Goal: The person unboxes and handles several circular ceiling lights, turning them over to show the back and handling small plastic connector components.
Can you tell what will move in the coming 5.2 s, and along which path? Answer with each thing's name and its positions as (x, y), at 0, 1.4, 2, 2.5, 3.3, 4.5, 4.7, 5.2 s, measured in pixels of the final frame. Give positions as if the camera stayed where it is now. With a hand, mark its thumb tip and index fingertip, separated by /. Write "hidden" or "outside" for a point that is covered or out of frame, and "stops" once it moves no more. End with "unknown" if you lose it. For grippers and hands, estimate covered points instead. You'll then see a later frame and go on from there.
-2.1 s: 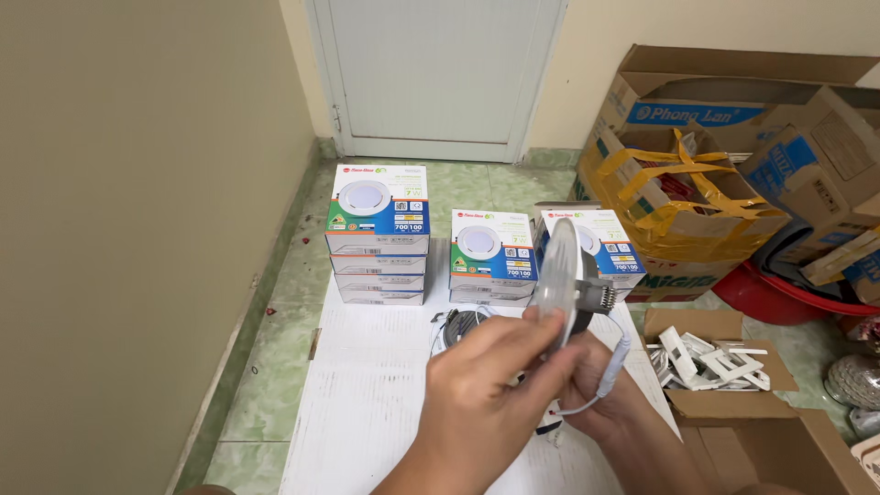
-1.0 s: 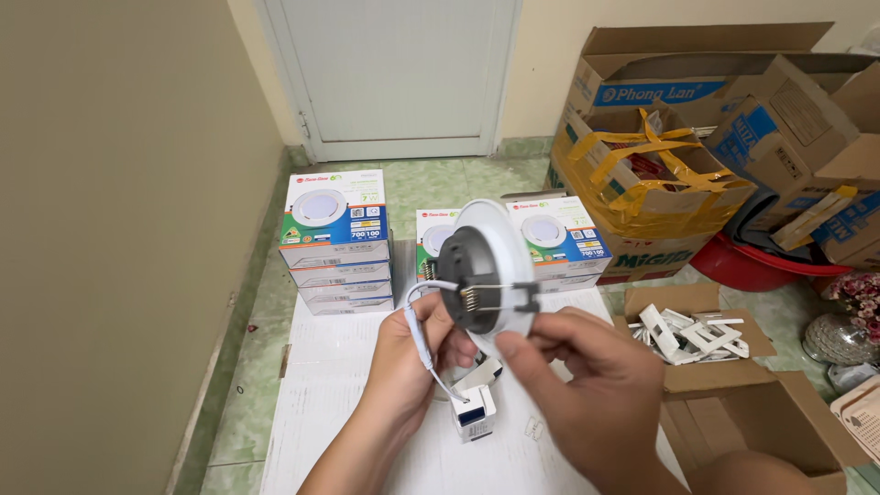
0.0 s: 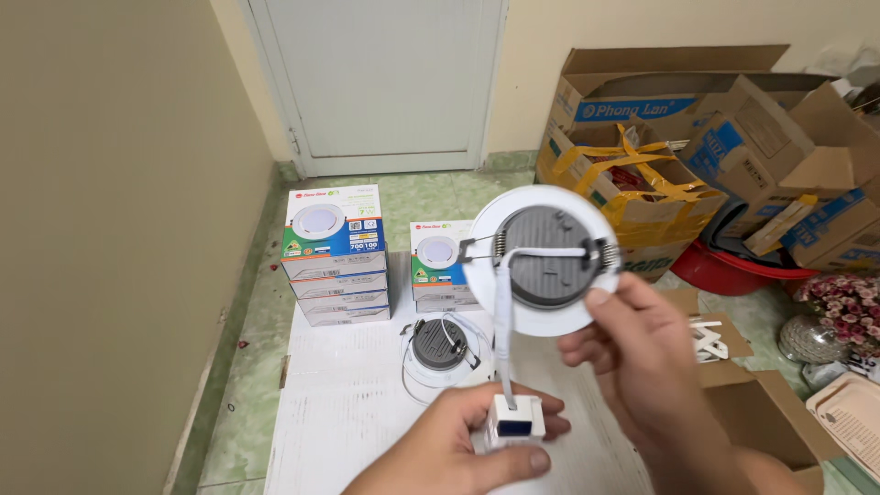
round white ceiling light with grey back: (542, 260) outside stops
white LED driver with cable: (516, 419) (405, 434) (434, 437) (447, 429) (450, 432) (451, 434) (449, 435) (443, 431)
left hand: (548, 462)/(559, 416) (378, 399)/(425, 380) (405, 403)/(438, 387) (417, 397)/(439, 408) (423, 403)/(447, 398) (413, 407)/(432, 399) (417, 409)/(430, 400) (416, 419)/(424, 402)
right hand: (588, 301)/(578, 296) (446, 468)/(442, 427) (432, 488)/(457, 441) (470, 441)/(451, 453) (484, 433)/(442, 458) (485, 437)/(448, 439) (477, 441)/(449, 444) (476, 444)/(450, 439)

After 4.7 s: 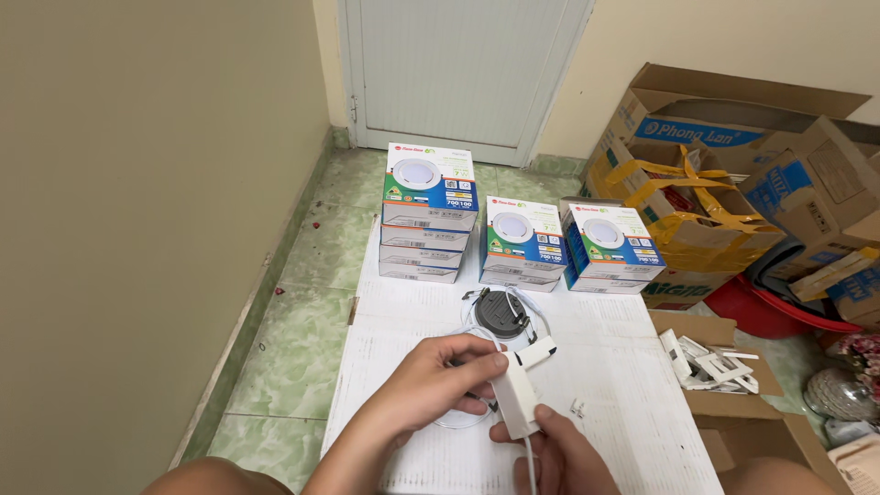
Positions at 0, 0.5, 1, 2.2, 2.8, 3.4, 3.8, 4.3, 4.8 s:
white LED driver with cable: (514, 395) (508, 391) (502, 393) (493, 385) (499, 378) (485, 367) (476, 362) (484, 368) (475, 369)
left hand: (500, 361)/(506, 358) (497, 369)/(500, 358) (493, 372)/(490, 358) (492, 362)/(486, 350) (501, 360)/(481, 352) (487, 344)/(486, 352) (466, 346)/(498, 333) (499, 342)/(492, 348) (448, 315)/(459, 348)
right hand: (535, 407)/(502, 407) (534, 410)/(503, 403) (529, 410)/(499, 398) (488, 421)/(501, 400) (494, 422)/(514, 397) outside unknown

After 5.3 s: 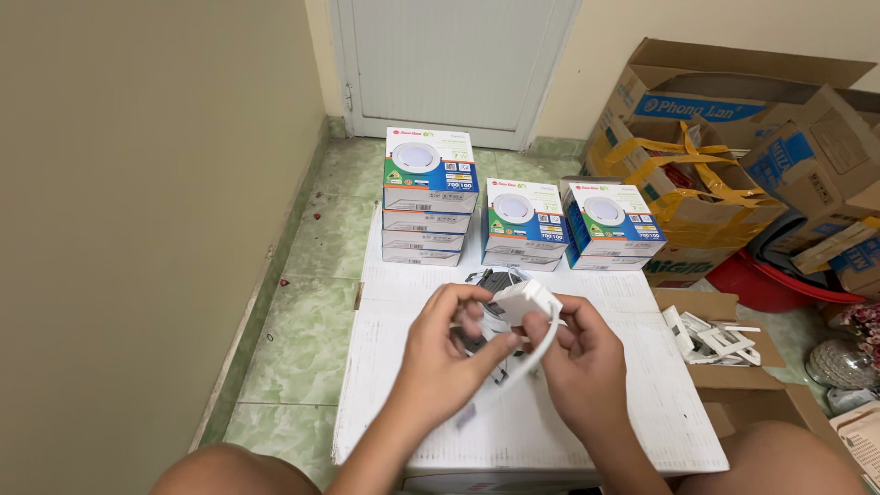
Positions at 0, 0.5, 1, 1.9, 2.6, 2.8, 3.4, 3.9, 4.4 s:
round white ceiling light with grey back: (492, 351) (492, 351) (492, 351) (489, 351) (470, 359) (474, 354) (549, 338) (643, 283) (652, 200)
white LED driver with cable: (523, 302) (464, 307) (434, 305) (459, 381) (447, 386) (447, 384) (459, 361) (501, 303) (505, 279)
left hand: (516, 340)/(493, 304) (481, 312)/(461, 294) (397, 284)/(430, 283) (470, 367)/(447, 360) (465, 362)/(436, 357) (468, 371)/(432, 347) (464, 352)/(440, 327) (537, 298)/(506, 264) (540, 282)/(521, 246)
right hand: (531, 320)/(533, 305) (479, 349)/(486, 318) (488, 381)/(488, 366) (490, 354)/(496, 337) (486, 358)/(478, 353) (496, 364)/(490, 349) (525, 372)/(518, 334) (562, 336)/(563, 298) (619, 256)/(598, 240)

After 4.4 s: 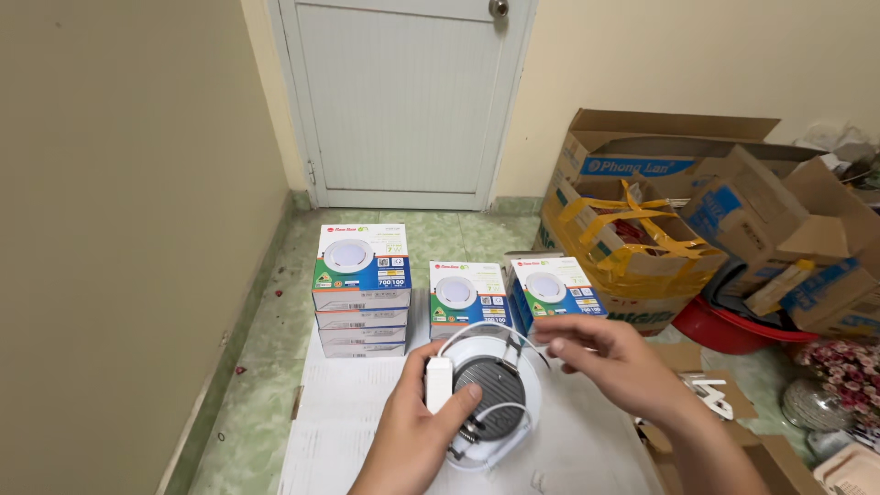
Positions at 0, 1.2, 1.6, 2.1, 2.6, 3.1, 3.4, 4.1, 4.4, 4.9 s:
round white ceiling light with grey back: (487, 395) (499, 423) (515, 441) (493, 418) (472, 394) (468, 391) (459, 383) (469, 391) (471, 395) (601, 311)
white LED driver with cable: (439, 386) (459, 416) (477, 428) (446, 407) (420, 394) (418, 396) (409, 393) (414, 397) (416, 395) (551, 306)
left hand: (472, 389)/(454, 346) (491, 423)/(459, 358) (508, 438)/(475, 367) (481, 407)/(467, 356) (458, 384)/(439, 343) (453, 384)/(433, 341) (442, 376)/(419, 337) (448, 380)/(435, 345) (452, 380)/(441, 344) (526, 244)/(518, 256)
right hand: (553, 345)/(533, 326) (541, 378)/(531, 351) (530, 366)/(517, 339) (537, 364)/(508, 363) (528, 408)/(512, 376) (511, 420)/(494, 356) (516, 397)/(487, 344) (501, 412)/(492, 359) (504, 408)/(490, 353) (634, 339)/(624, 294)

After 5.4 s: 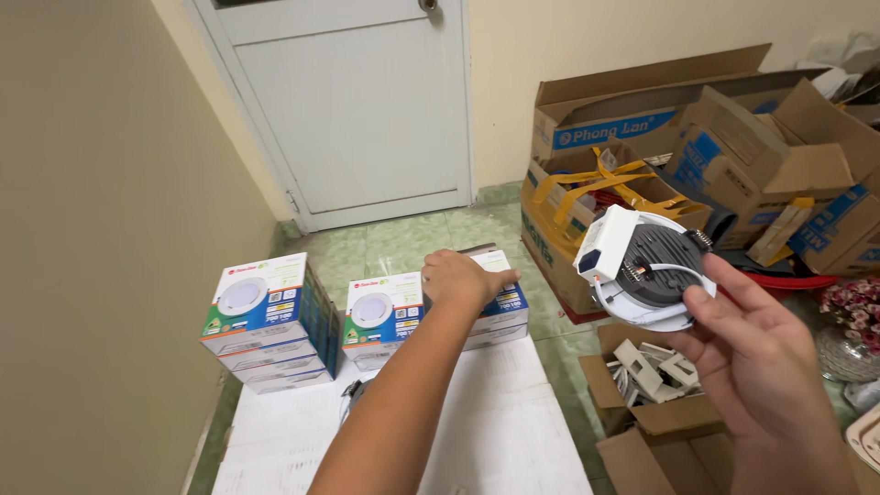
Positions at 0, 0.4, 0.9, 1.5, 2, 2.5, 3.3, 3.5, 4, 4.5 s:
round white ceiling light with grey back: (655, 269) (652, 271) (649, 271) (509, 330) (336, 449) (360, 402) (311, 479) (300, 493) outside outside
white LED driver with cable: (605, 243) (602, 244) (601, 248) (476, 330) (297, 467) (316, 413) outside outside outside outside
ceiling light product box: (490, 286) (493, 285) (497, 295) (420, 461) outside outside outside outside stops
left hand: (523, 275)/(437, 259) (527, 285)/(445, 268) (522, 296)/(446, 274) (412, 375)/(417, 388) outside (305, 422)/(311, 435) outside/(263, 479) outside/(268, 489) outside outside
right hand: (691, 300)/(703, 264) (693, 300)/(701, 262) (688, 303)/(696, 264) (549, 352)/(524, 302) (377, 441)/(371, 391) (395, 418)/(403, 356) outside/(365, 444) outside/(366, 457) outside/(357, 485) outside/(335, 479)

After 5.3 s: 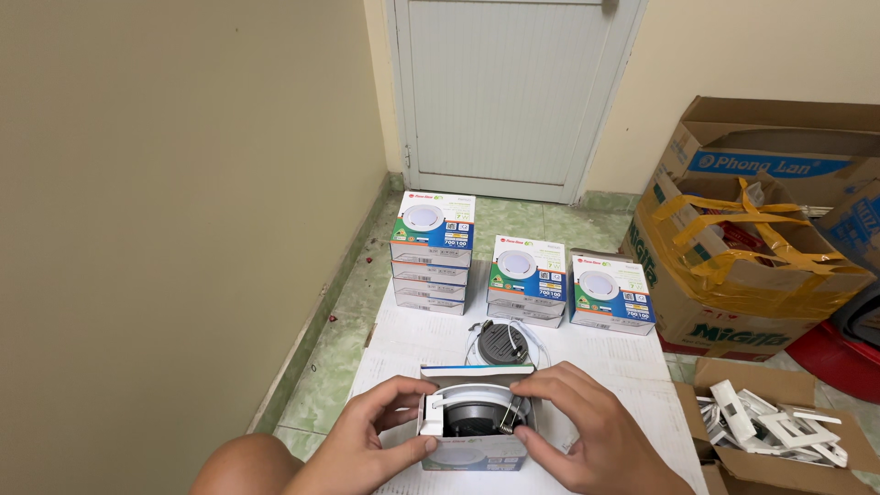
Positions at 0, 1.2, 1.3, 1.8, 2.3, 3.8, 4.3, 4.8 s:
round white ceiling light with grey back: (474, 414) (471, 415) (469, 412) (444, 363) stops
ceiling light product box: (473, 436) (470, 432) (468, 428) (445, 380) (430, 368) stops
small white plastic wire connector: hidden hidden hidden (569, 397) (571, 331) stops
left hand: (436, 440)/(438, 397) (445, 449)/(437, 411) (445, 447)/(433, 410) (427, 393)/(421, 355) (536, 373)/(534, 354) (558, 336)/(569, 318) (576, 347)/(571, 313) (562, 340)/(565, 312)
right hand: (516, 432)/(512, 388) (591, 459)/(593, 430) (574, 475)/(576, 440) (573, 410)/(566, 396) (567, 355)/(574, 322) (594, 344)/(576, 336) (587, 346)/(578, 342) (584, 346)/(576, 348)

